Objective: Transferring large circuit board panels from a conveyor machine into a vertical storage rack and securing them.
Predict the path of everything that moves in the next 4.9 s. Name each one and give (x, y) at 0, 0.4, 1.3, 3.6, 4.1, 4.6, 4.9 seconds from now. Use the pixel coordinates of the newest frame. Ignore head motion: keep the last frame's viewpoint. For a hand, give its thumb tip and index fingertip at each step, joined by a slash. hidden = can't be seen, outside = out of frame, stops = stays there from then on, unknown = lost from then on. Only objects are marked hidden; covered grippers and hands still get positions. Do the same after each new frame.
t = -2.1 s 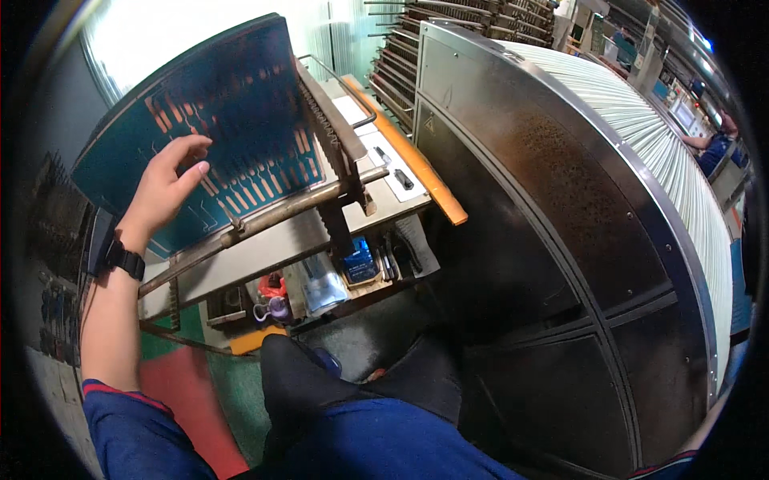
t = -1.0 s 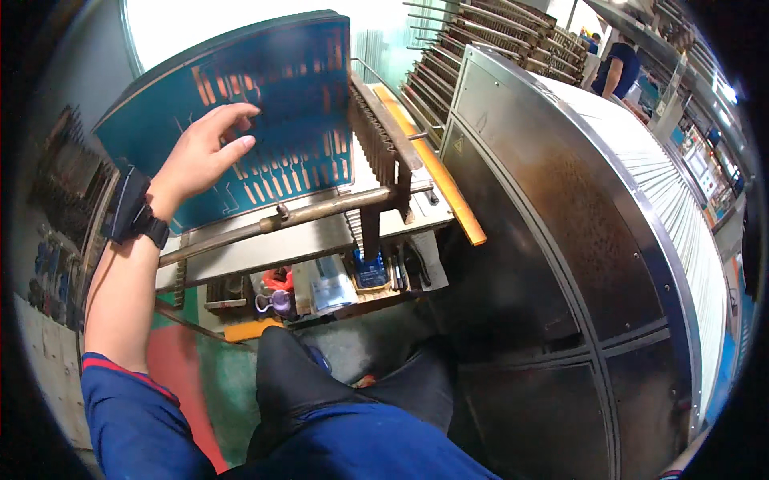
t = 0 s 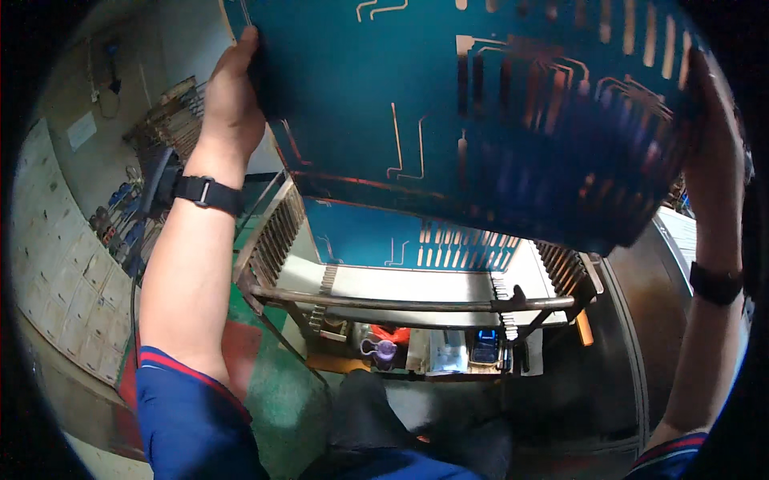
blue circuit board panel: (463, 90) (421, 78) (434, 84) (417, 254) stops
blue circuit board panel: hidden hidden hidden hidden (475, 87) (416, 112) (425, 118)
left hand: (250, 30)/(278, 26) (263, 50)/(273, 53) (281, 66)/(280, 64) (427, 114)/(417, 76) (291, 119)/(291, 121) (276, 143)/(278, 142) (279, 142)/(277, 143)

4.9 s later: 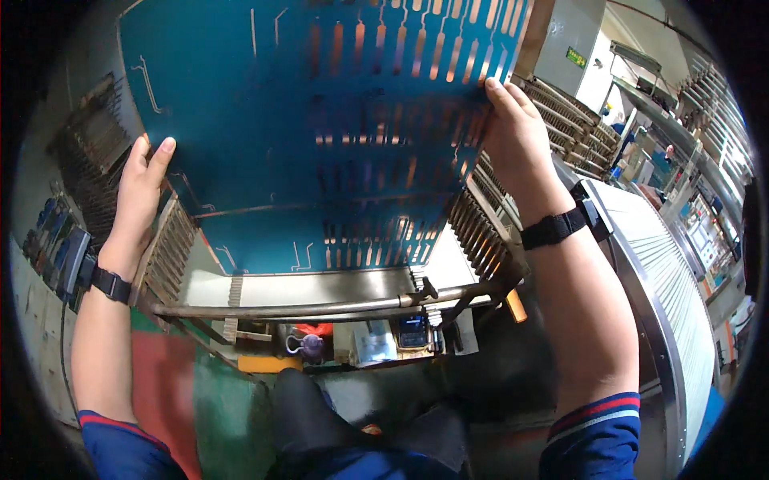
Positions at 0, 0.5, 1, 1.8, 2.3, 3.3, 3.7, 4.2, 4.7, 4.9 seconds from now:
slotted metal panel rack: (330, 300) (330, 300) (330, 300) (330, 300) (330, 300) (330, 300) (330, 300) (330, 300) (330, 300) (355, 275)
blue circuit board panel: (318, 96) (314, 126) (331, 113) (320, 205) (326, 201) (329, 200) (327, 201) (321, 205) (323, 193) (329, 193)
left hand: (170, 138)/(171, 139) (152, 122)/(151, 118) outside (307, 148)/(331, 88) (332, 124)/(334, 76) (165, 171)/(160, 147) (155, 162)/(158, 143) (160, 167)/(161, 152) (357, 339)/(360, 290) (365, 310)/(368, 284)
right hand: (491, 80)/(475, 77) (560, 116)/(549, 114) (423, 306)/(426, 274) (436, 298)/(422, 269) (440, 294)/(427, 268) (473, 169)/(471, 152) (479, 168)/(475, 149) (475, 167)/(473, 148) (472, 162)/(471, 144) (467, 158)/(467, 143)

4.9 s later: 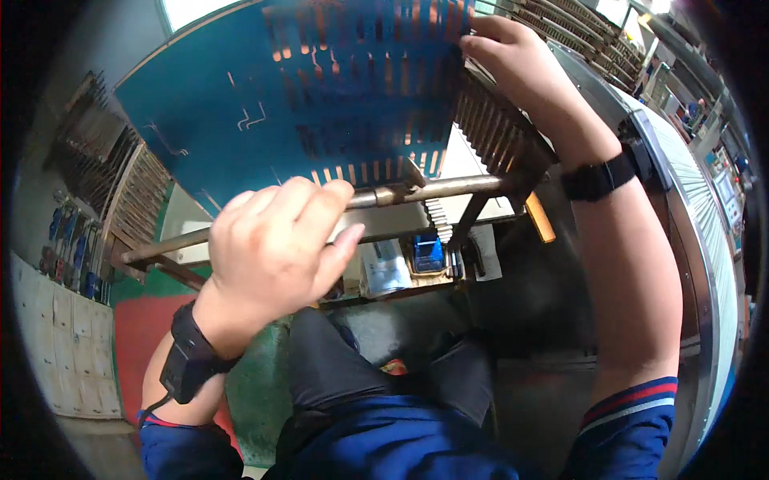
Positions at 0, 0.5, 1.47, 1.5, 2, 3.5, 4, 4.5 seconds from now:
slotted metal panel rack: (330, 186) (306, 150) (267, 150) (268, 149) (285, 151) (306, 146) (300, 132) (297, 134)
blue circuit board panel: (300, 102) (270, 65) (187, 72) (189, 72) (211, 70) (279, 63) (270, 68) (276, 71)
left hand: (343, 228)/(339, 193) (212, 153)/(193, 162) (180, 164)/(175, 168) (182, 163)/(176, 167) (191, 158)/(182, 164) (232, 178)/(215, 152) (216, 186)/(205, 160) (245, 181)/(224, 168)
right hand: (461, 40)/(462, 28) (485, 139)/(476, 126) (388, 217)/(378, 201) (391, 216)/(380, 199) (385, 210)/(384, 194) (503, 359)/(500, 362) (463, 352)/(463, 358) (484, 345)/(484, 349)

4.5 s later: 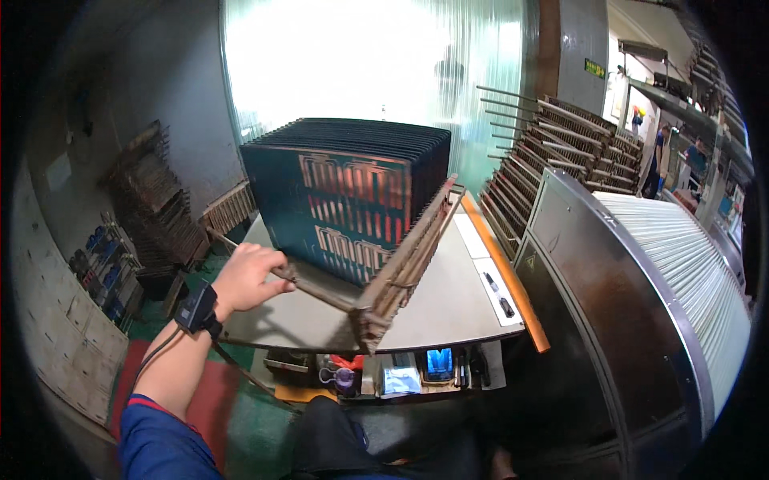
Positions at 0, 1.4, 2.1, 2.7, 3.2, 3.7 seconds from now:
slotted metal panel rack: (336, 258) (316, 302) (308, 304) (311, 279) (353, 255) (357, 250)
blue circuit board panel: (324, 210) (317, 227) (317, 227) (307, 222) (370, 239) (373, 235)
left hand: (294, 290)/(278, 275) (380, 313)/(360, 303) (269, 261)/(263, 243) (213, 253)/(218, 260) (241, 302)/(243, 304) (261, 317)/(260, 315)
right hand: (489, 445)/(489, 450) (385, 304)/(404, 300) (386, 285)/(388, 280) (361, 284)/(360, 278) (424, 220)/(423, 217) (429, 220)/(435, 220)

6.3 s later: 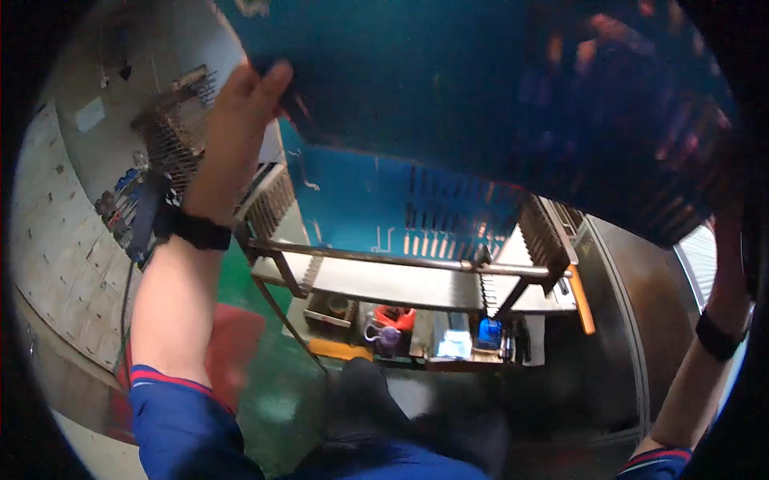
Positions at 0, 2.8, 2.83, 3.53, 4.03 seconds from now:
blue circuit board panel: (493, 78) (399, 184) (404, 183) (390, 181) (410, 184)
left hand: (277, 69)/(280, 64) (344, 101)/(362, 53) (350, 123)/(371, 74) (323, 136)/(334, 98) (321, 148)/(329, 103)
right hand: (699, 87)/(676, 73) (507, 147)/(508, 114) (510, 146)/(513, 114) (509, 143)/(513, 112) (501, 143)/(500, 113)

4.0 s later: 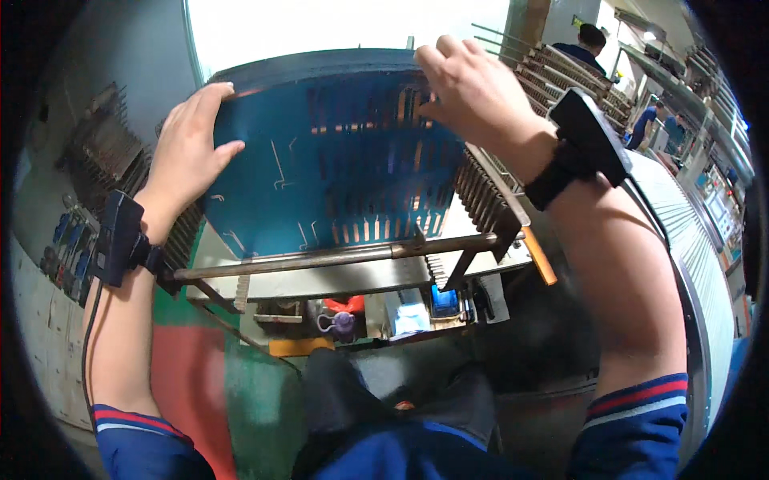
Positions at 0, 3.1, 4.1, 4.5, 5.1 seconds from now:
blue circuit board panel: (330, 162) (324, 214) stops
blue circuit board panel: hidden (521, 4) (304, 62) (308, 82) (308, 92)
left hand: (226, 142)/(226, 88) (116, 140)/(131, 93) (174, 146)/(174, 136) (174, 144)/(169, 146) (178, 158)/(172, 160)

